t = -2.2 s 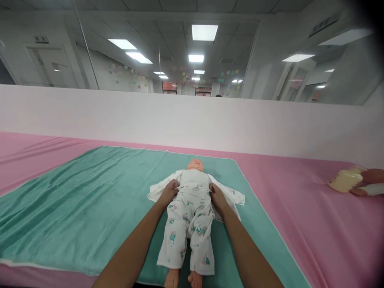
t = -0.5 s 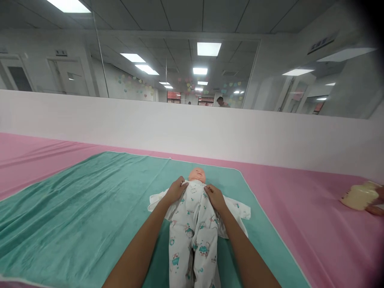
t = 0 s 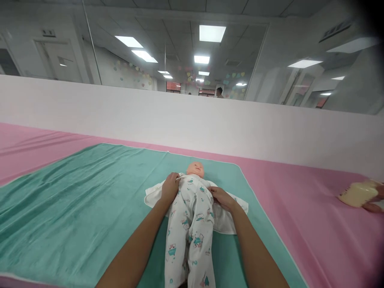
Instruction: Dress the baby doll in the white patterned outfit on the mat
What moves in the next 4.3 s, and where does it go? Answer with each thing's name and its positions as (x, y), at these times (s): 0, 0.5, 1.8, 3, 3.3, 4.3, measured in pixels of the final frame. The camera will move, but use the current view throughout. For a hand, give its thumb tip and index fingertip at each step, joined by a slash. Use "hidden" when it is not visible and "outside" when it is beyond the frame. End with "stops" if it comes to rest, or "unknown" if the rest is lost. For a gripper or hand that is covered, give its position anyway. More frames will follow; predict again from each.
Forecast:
left hand: (179, 178)/(180, 179) (185, 180)/(188, 177) (179, 198)/(182, 193) (181, 195)/(182, 190) unknown
right hand: (208, 191)/(206, 194) (207, 185)/(203, 185) (207, 199)/(202, 194) (206, 198)/(202, 194) (205, 197)/(202, 197) unknown

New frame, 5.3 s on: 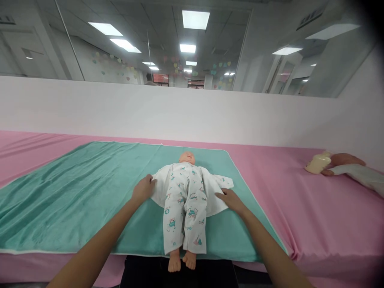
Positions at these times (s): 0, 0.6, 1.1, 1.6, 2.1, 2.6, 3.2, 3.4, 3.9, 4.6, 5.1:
left hand: (155, 179)/(153, 182) (180, 186)/(183, 190) (189, 165)/(186, 167) (191, 162)/(191, 164) (192, 162)/(191, 165) unknown
right hand: (219, 191)/(219, 194) (202, 199)/(198, 199) (193, 163)/(194, 168) (195, 163)/(193, 165) (193, 165)/(192, 164) (191, 168)/(188, 167) (191, 166)/(192, 165) (192, 166)/(193, 166) (192, 166)/(196, 169) (194, 166)/(198, 169) (192, 168)/(192, 168)

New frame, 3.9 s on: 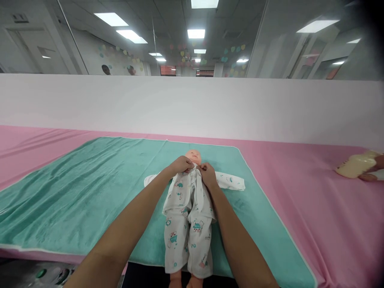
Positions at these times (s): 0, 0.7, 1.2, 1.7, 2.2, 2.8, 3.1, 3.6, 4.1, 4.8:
right hand: (198, 167)/(202, 169) (199, 167)/(204, 170) (198, 169)/(198, 168) (195, 168)/(195, 170) (193, 177)/(196, 180) (196, 177)/(195, 178) (196, 177)/(196, 177) stops

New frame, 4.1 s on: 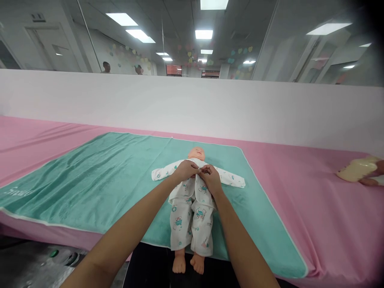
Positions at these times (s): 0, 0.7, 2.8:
right hand: (200, 171)/(202, 169) (200, 171)/(202, 172) (196, 185)/(197, 183)

